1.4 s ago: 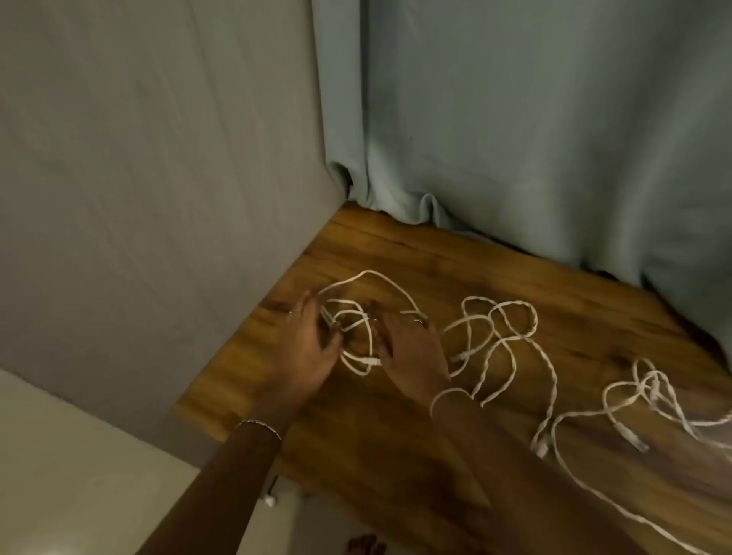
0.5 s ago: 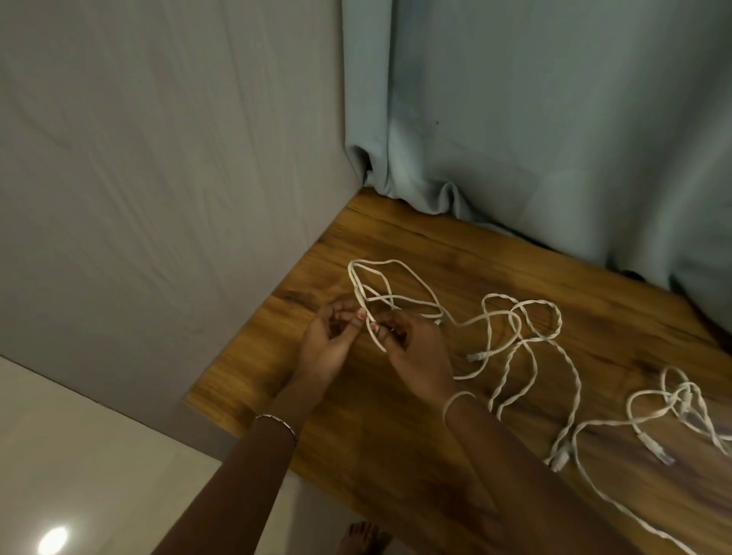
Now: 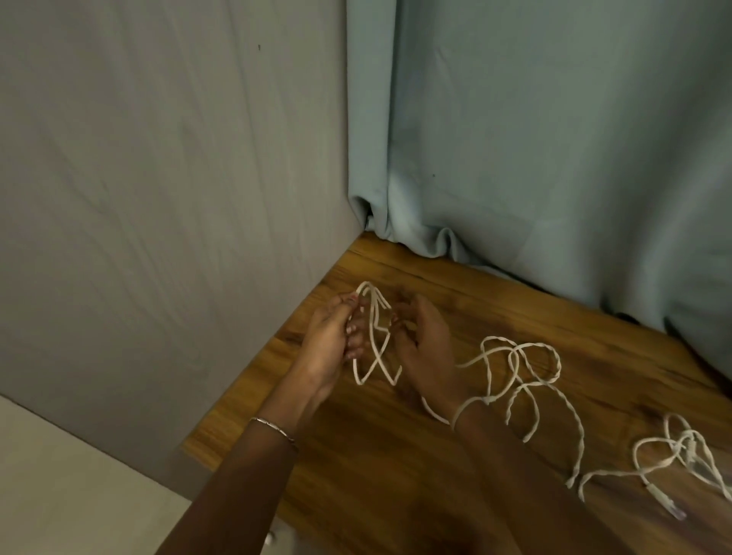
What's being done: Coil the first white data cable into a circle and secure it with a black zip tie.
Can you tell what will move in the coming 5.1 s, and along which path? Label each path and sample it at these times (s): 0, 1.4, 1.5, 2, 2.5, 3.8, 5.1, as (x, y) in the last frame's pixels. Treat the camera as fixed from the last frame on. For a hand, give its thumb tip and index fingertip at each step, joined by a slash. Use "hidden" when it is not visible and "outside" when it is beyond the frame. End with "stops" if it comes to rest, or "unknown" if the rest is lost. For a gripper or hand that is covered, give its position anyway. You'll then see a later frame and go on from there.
white data cable: (374, 330) (375, 388) (393, 390) (422, 352) (379, 332) (397, 333) (366, 333)
left hand: (355, 297)/(369, 307) (368, 261)/(384, 272) (374, 267)/(390, 282) (386, 255)/(398, 288) (344, 216)/(369, 231) (379, 241)/(389, 283) (346, 215)/(365, 228)
right hand: (394, 321)/(388, 289) (377, 335)/(383, 338) (381, 321)/(376, 315) (391, 267)/(389, 260) (385, 272)/(376, 257) (406, 256)/(402, 255) (386, 337)/(379, 321)

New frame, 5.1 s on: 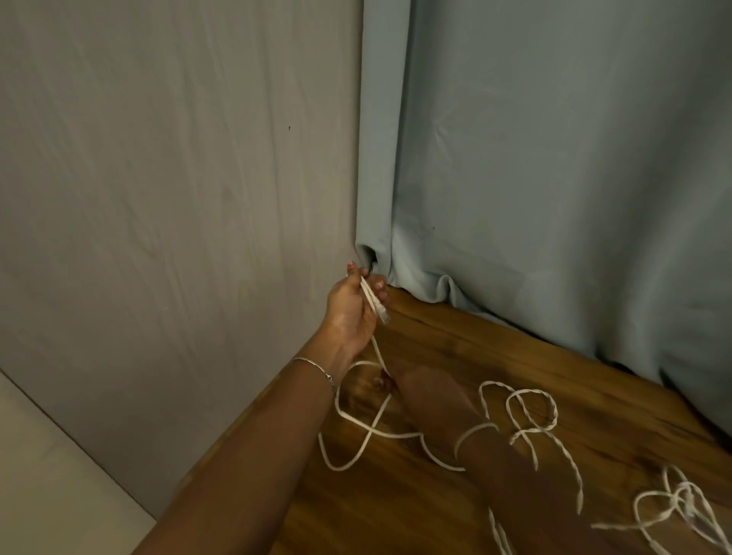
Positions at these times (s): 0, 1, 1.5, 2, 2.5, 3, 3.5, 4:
white data cable: (368, 372) (413, 336) (396, 294) (385, 308) (399, 332) (413, 323) (403, 297) (395, 305)
left hand: (353, 262)/(370, 274) (399, 279)/(408, 307) (375, 247)/(389, 272) (361, 242)/(380, 262) (396, 294)/(395, 327) (403, 272)/(427, 310) (388, 254)/(423, 258) (405, 275)/(411, 291)
right hand: (386, 377)/(381, 361) (434, 259)/(425, 284) (394, 299)/(391, 288) (389, 338)/(410, 355) (425, 283)/(413, 281) (436, 294)/(427, 285) (400, 342)/(398, 344) (412, 320)/(404, 318)

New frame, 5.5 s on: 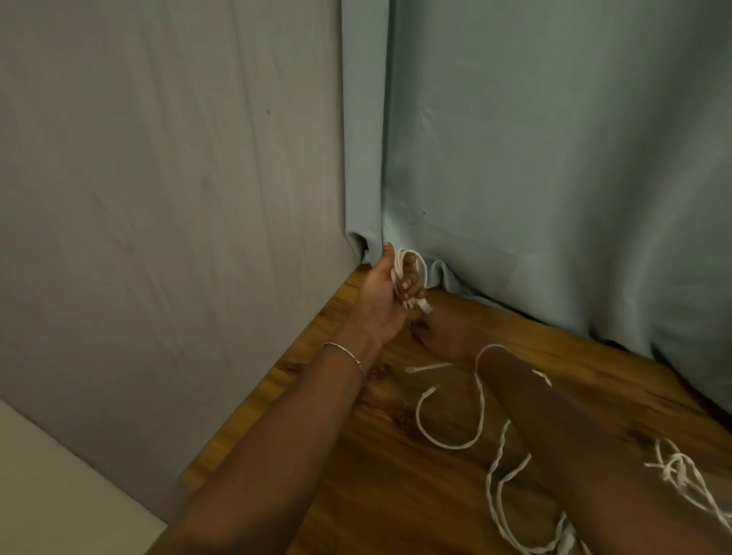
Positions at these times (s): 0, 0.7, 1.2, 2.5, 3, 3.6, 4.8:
white data cable: (409, 277) (405, 298) (417, 311) (384, 292) (397, 299) (409, 325) (417, 349)
left hand: (388, 242)/(415, 265) (412, 268)/(414, 294) (417, 267)/(428, 320) (359, 254)/(379, 266) (388, 260)/(407, 279) (421, 288)/(428, 324) (414, 270)/(427, 335)
right hand: (409, 319)/(401, 302) (407, 304)/(415, 312) (425, 290)/(428, 290) (386, 325)/(390, 311) (406, 318)/(403, 316) (421, 339)/(428, 319) (415, 332)/(416, 318)

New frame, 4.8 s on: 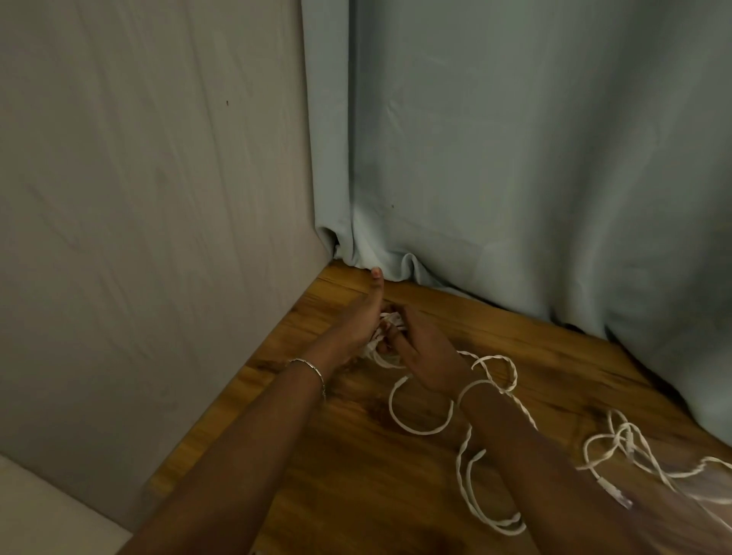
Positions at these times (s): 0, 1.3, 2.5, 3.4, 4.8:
white data cable: (387, 339) (416, 331) (444, 325) (434, 333) (451, 341)
left hand: (381, 261)/(396, 325) (414, 321)/(413, 301) (430, 327)/(422, 322) (415, 306)/(417, 302) (452, 337)/(452, 328)
right hand: (384, 322)/(385, 309) (436, 303)/(422, 309) (472, 298)/(455, 306) (457, 300)/(442, 308) (485, 308)/(468, 316)

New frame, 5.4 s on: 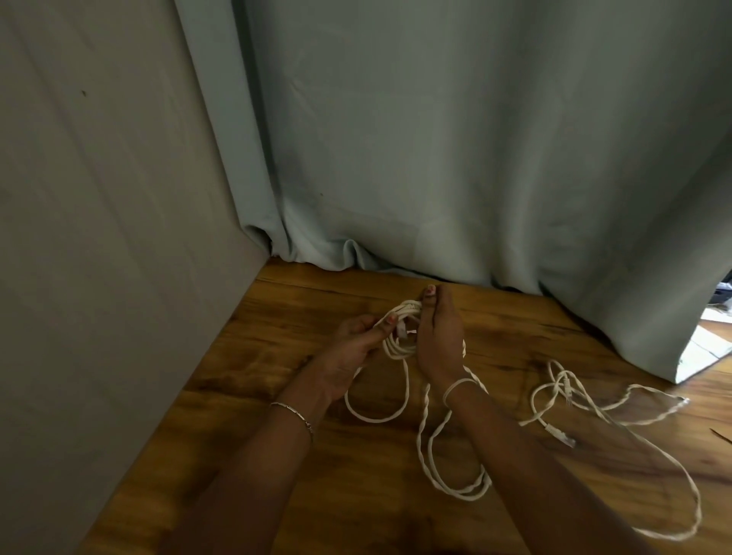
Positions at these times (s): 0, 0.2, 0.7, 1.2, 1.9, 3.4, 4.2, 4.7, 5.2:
white data cable: (401, 328) (395, 332) (399, 340) (397, 337) (427, 348) (690, 438) (687, 420) (676, 415) (616, 403)
black zip tie: (722, 436) (722, 436) (722, 436) (722, 436) (722, 436) (722, 436) outside outside (691, 378)
left hand: (394, 318)/(406, 324) (389, 318)/(405, 325) (401, 337)/(404, 335) (407, 342)/(401, 325) (428, 325)/(422, 341) (687, 403)/(685, 417) (685, 383)/(680, 394) (675, 376)/(663, 386) (613, 364)/(601, 379)
right hand: (432, 289)/(420, 300) (413, 292)/(404, 308) (404, 306)/(401, 314) (404, 302)/(399, 314) (448, 315)/(442, 329) outside outside outside (680, 392)/(689, 380)

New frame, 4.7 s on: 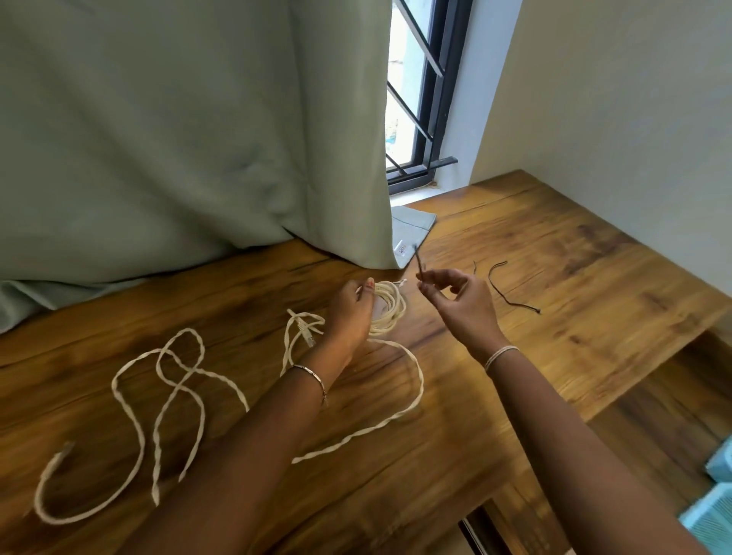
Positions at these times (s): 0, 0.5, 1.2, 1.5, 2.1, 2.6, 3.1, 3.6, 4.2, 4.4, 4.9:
white data cable: (384, 307) (332, 327) (192, 363) (147, 385) (76, 418) (86, 416) (80, 427) (86, 445) (110, 456) (127, 446) (120, 458)
black zip tie: (420, 268) (358, 280) (204, 357) (148, 372) (105, 386) (95, 390) (97, 399) (101, 410) (120, 414) (134, 403) (128, 418)
left hand: (369, 275)/(372, 285) (312, 294)/(318, 310) (159, 333)/(180, 347) (121, 354)/(144, 360) (74, 380)/(86, 374) (84, 387)/(80, 378) (78, 392)/(75, 393) (83, 406)/(87, 404) (117, 418)/(110, 421) (120, 420)/(121, 420) (112, 438)/(117, 430)
right hand: (419, 284)/(419, 275) (344, 301)/(345, 287) (213, 379)/(203, 376) (158, 393)/(140, 381) (98, 413)/(93, 394) (64, 401)/(51, 376) (65, 406)/(62, 368) (74, 412)/(72, 398) (120, 415)/(108, 416) (131, 410)/(127, 407) (118, 426)/(112, 428)

